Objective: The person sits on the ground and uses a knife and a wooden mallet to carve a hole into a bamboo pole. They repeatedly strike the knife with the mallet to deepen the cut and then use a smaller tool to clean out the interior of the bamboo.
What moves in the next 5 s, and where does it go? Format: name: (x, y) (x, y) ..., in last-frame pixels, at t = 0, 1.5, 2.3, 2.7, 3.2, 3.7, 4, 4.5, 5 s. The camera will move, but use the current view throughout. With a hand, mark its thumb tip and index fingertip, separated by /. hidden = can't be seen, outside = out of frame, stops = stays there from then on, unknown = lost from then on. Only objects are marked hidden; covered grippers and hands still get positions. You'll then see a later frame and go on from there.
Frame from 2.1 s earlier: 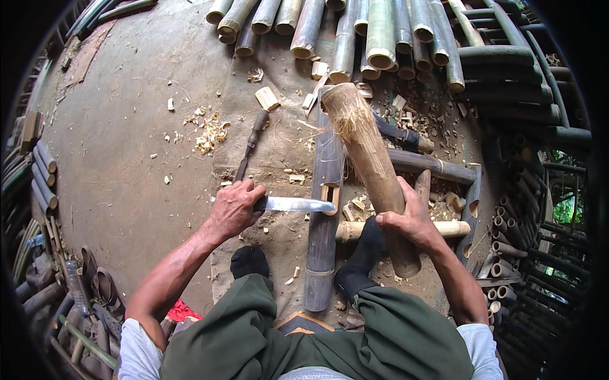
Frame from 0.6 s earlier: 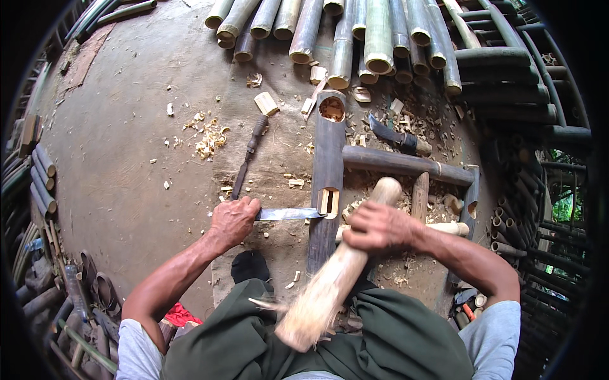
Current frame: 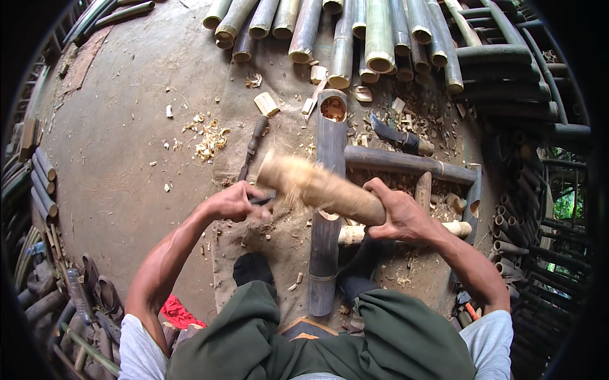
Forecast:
long steel knife with dark handle: (265, 197) (284, 184) (275, 215) (274, 213) (270, 207) (284, 187) (285, 187) (266, 200) (272, 210)
frayed wooden club mallet: (341, 195) (364, 148) (344, 164) (330, 244) (349, 207) (378, 154) (347, 201) (338, 194) (340, 233)
left hand: (268, 214)/(268, 209) (275, 189)/(250, 186) (260, 221)/(253, 212) (252, 212)/(250, 211) (255, 207)/(254, 203) (277, 194)/(249, 191) (275, 193)/(252, 189) (267, 208)/(252, 200) (252, 208)/(250, 205)
right hand: (371, 231)/(369, 193) (356, 180)/(373, 143) (356, 215)/(361, 174) (360, 223)/(347, 212) (365, 202)/(359, 189) (375, 194)/(384, 163) (358, 227)/(368, 201) (352, 224)/(358, 197) (365, 220)/(356, 202)

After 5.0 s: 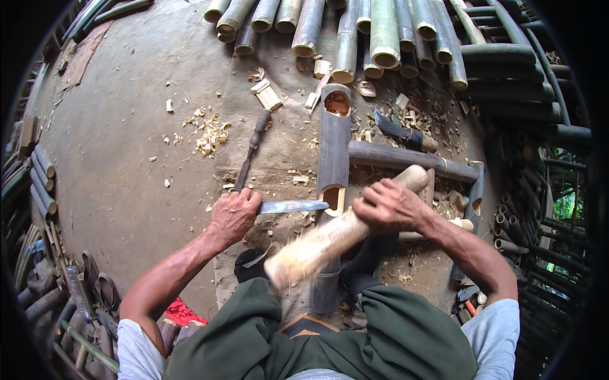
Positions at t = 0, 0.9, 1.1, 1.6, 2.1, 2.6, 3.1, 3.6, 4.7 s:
long steel knife with dark handle: (274, 207) (308, 183) (305, 183) (301, 182) (304, 192) (299, 204) (295, 215) (298, 214) (304, 194)
frayed wooden club mallet: (343, 231) (401, 206) (422, 194) (394, 224) (421, 191) (360, 233) (369, 218) (372, 266) (427, 187)
left hand: (253, 205)/(251, 202) (303, 190)/(282, 187) (300, 190)/(277, 188) (301, 190)/(272, 183) (290, 200)/(281, 191) (278, 221)/(273, 214) (275, 217)/(273, 211) (275, 211)/(272, 210) (300, 201)/(279, 199)
right hand: (368, 218)/(359, 200) (397, 245)/(410, 219) (411, 242)/(426, 211) (398, 252)/(409, 225) (415, 231)/(419, 199) (386, 253)/(388, 221) (384, 221)/(379, 206) (379, 238)/(376, 227) (418, 214)/(427, 191)

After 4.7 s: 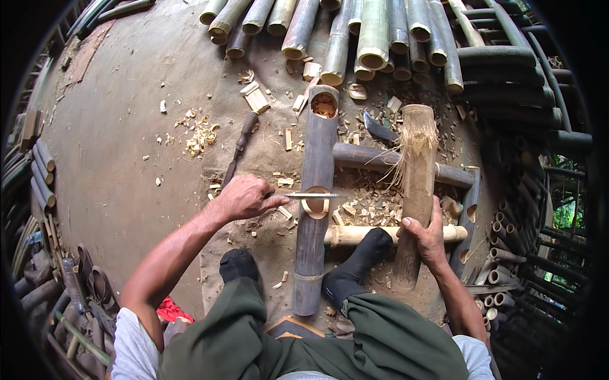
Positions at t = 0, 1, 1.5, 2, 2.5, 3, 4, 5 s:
long steel knife with dark handle: (290, 196) (287, 184) (287, 186) (286, 187) (287, 218) (286, 213) (282, 207) (292, 187)
frayed wooden club mallet: (417, 193) (383, 217) (415, 206) (385, 230) (401, 210) (361, 239) (368, 212) (396, 209)
left hand: (285, 203)/(265, 200) (285, 192)/(262, 191) (282, 193)/(263, 189) (282, 193)/(258, 188) (273, 216)/(267, 203) (263, 214)/(260, 209) (266, 204)/(263, 199) (288, 193)/(268, 191)
right hand: (405, 221)/(417, 197) (386, 252)/(398, 214) (393, 253)/(414, 217) (391, 262)/(404, 232) (395, 252)/(410, 216) (380, 239)/(375, 212) (383, 217)/(379, 197) (392, 246)/(409, 205)

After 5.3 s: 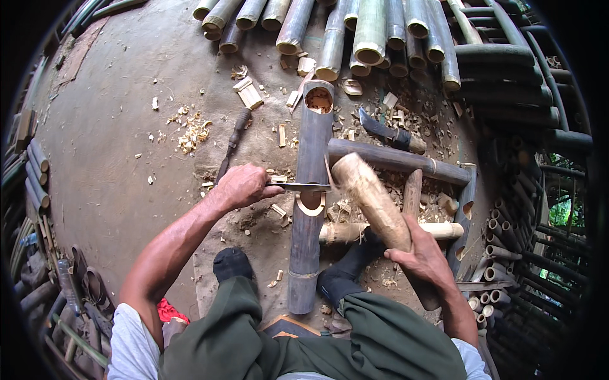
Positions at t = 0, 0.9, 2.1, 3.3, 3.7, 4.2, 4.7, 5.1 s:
long steel knife with dark handle: (285, 186) (286, 221) (283, 171) (267, 182) (249, 198) (263, 213) (261, 209) (262, 207)
frayed wooden club mallet: (386, 220) (396, 203) (410, 179) (333, 182) (326, 186) (319, 233) (331, 216) (321, 246)
left hand: (283, 192)/(260, 189) (273, 226)/(266, 211) (275, 194)/(268, 194) (258, 188)/(236, 186) (248, 205)/(236, 193) (239, 213)/(235, 209) (236, 206)/(234, 204) (237, 205)/(235, 202)
right hand: (390, 255)/(401, 216) (390, 243)/(404, 206) (415, 213)/(428, 180) (341, 213)/(349, 171) (334, 218)/(338, 178) (347, 233)/(332, 201) (342, 221)/(330, 204) (338, 229)/(324, 217)

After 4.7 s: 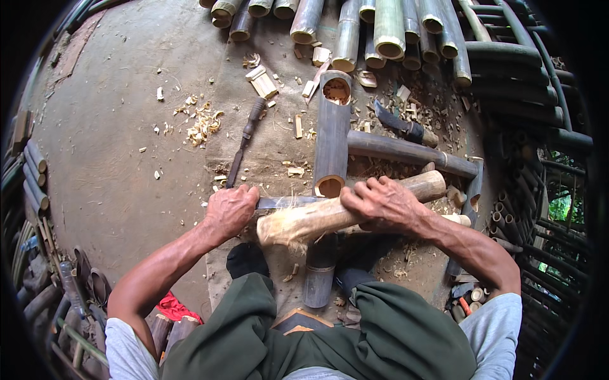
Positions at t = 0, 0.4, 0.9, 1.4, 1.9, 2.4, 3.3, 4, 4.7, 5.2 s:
long steel knife with dark handle: (274, 202) (275, 200) (274, 191) (276, 176) (294, 202) (303, 183) (304, 217) (233, 100) stops
frayed wooden club mallet: (348, 209) (343, 237) (353, 195) (370, 150) (379, 185) (423, 171) (434, 210) (448, 259) (440, 269) (425, 279)
left hand: (248, 199)/(246, 198) (249, 199)/(246, 196) (254, 189)/(249, 187) (268, 183)/(246, 179) (276, 206)/(271, 194) (297, 192)/(274, 188) (288, 207)/(276, 195) (209, 132)/(204, 98) (321, 231)/(291, 225) (337, 247)/(308, 239)
right hand: (359, 214)/(348, 196) (356, 222)/(343, 210) (358, 199)/(352, 183) (363, 193)/(375, 155) (385, 221)/(390, 179) (408, 211)/(421, 174) (408, 241)/(419, 212) (404, 277)/(423, 271) (388, 295)/(398, 292) (394, 286)/(403, 285)

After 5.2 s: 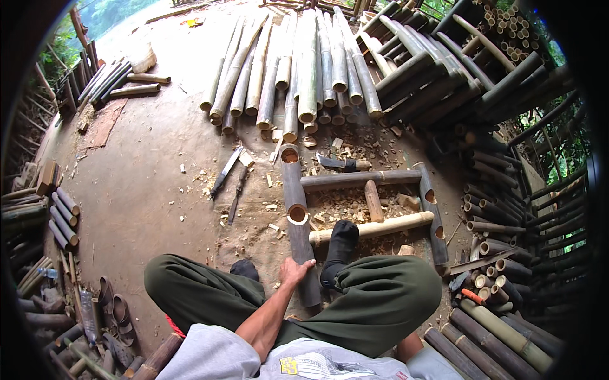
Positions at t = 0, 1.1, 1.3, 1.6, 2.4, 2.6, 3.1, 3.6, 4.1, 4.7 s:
curved carving knife with wrapped wooden handle: (344, 164) (344, 164) (344, 164) (344, 164) (345, 177) (337, 225) (326, 208) (316, 190) (326, 251) (330, 243)
left hand: (313, 262)/(292, 264) (252, 249)/(257, 253) (255, 245)/(259, 247) (267, 237)/(268, 240) (323, 216)/(320, 207) (355, 241)/(365, 210) (336, 221)/(347, 200) (320, 198)/(293, 174) (324, 245)/(341, 222) (326, 237)/(336, 219)
right hand: (388, 300)/(398, 298) (378, 304)/(384, 304) (372, 305)/(378, 304) (366, 274)/(373, 272) (346, 186)/(348, 182) (341, 237)/(340, 231) (335, 238)/(332, 227) (314, 206)/(308, 201) (326, 256)/(321, 245) (322, 249)/(316, 242)

